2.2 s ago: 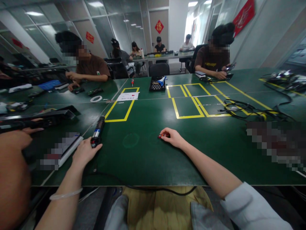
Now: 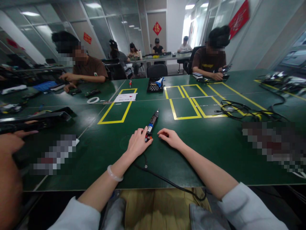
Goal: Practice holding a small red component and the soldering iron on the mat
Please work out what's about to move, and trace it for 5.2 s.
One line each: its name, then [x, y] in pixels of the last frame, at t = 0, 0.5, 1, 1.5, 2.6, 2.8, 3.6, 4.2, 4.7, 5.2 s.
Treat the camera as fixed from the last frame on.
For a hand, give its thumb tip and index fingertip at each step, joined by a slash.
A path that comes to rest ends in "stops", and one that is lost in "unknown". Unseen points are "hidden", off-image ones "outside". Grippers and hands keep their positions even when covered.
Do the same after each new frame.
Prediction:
black corded soldering iron tool: [152, 126] [107, 131] [89, 133] [87, 135] [87, 135] [87, 135] [87, 135] [87, 134] [119, 128] [156, 126]
left hand: [151, 139]/[147, 127] [108, 142]/[102, 134] [92, 143]/[84, 139] [122, 133]/[122, 133] [159, 134]/[158, 136] [159, 135]/[158, 135] [134, 132]/[135, 128] [91, 147]/[87, 141] [124, 141]/[119, 133] [159, 140]/[155, 126]

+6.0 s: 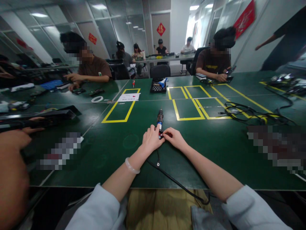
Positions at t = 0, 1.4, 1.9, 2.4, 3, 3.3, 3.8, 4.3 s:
black corded soldering iron tool: [160, 125] [99, 132] stops
left hand: [164, 137]/[160, 125] [99, 142]/[94, 134] [122, 134]/[122, 133] [163, 135]/[164, 127] [163, 135]/[162, 136] [163, 137]/[162, 135] [163, 137]/[161, 134] [160, 134]/[161, 134]

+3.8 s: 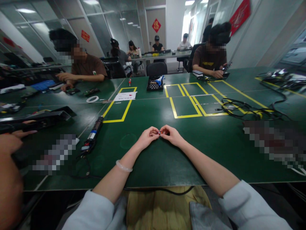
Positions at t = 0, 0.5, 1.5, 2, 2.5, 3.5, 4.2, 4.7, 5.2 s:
black corded soldering iron tool: [93, 134] [93, 134] [94, 133] [117, 127] [153, 124] [158, 123] [123, 128] [98, 132] [98, 133]
left hand: [160, 136]/[159, 133] [157, 132]/[158, 133] [96, 146]/[91, 138] [121, 140]/[116, 132] [154, 138]/[152, 127] [160, 136]/[156, 125] [123, 140]/[118, 130] [99, 143]/[92, 135] [119, 134]/[118, 134]

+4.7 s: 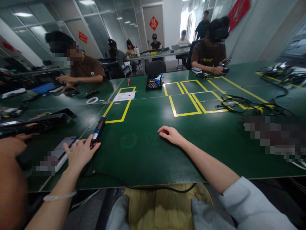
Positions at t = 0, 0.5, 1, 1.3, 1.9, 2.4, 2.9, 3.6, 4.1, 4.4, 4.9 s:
black corded soldering iron tool: [98, 133] [95, 134] [95, 134] [95, 134] [95, 134] [95, 134] [95, 134] [95, 134] [109, 130] [116, 129] [150, 125]
left hand: [99, 144]/[92, 136] [119, 134]/[118, 134] [161, 132]/[161, 125] [158, 130]/[159, 125] [161, 135]/[159, 132] [160, 134]/[158, 132] [158, 132]/[157, 133] [110, 137]/[104, 131] unknown

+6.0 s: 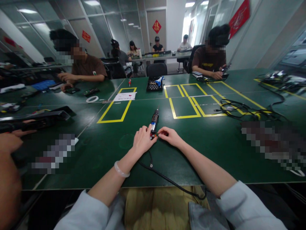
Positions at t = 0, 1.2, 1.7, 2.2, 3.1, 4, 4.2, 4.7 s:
black corded soldering iron tool: [153, 124] [92, 132] stops
left hand: [156, 137]/[152, 125] [93, 143]/[86, 137] [112, 135]/[111, 135] [159, 133]/[159, 126] [159, 135]/[158, 132] [153, 131]/[155, 133] [137, 129]/[139, 128] [94, 146]/[89, 140]

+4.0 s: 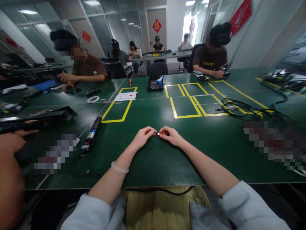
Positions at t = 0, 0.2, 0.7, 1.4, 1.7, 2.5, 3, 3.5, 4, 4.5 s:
black corded soldering iron tool: [92, 134] [92, 134] [93, 133] [129, 125] [148, 124] [158, 123] [152, 123] [123, 128] [102, 131] [101, 132]
left hand: [155, 131]/[156, 132] [138, 129]/[140, 128] [96, 146]/[90, 140] [132, 138]/[128, 130] [151, 137]/[148, 128] [161, 136]/[156, 125] [152, 136]/[148, 125] [123, 140]/[118, 130] [103, 143]/[97, 134] unknown

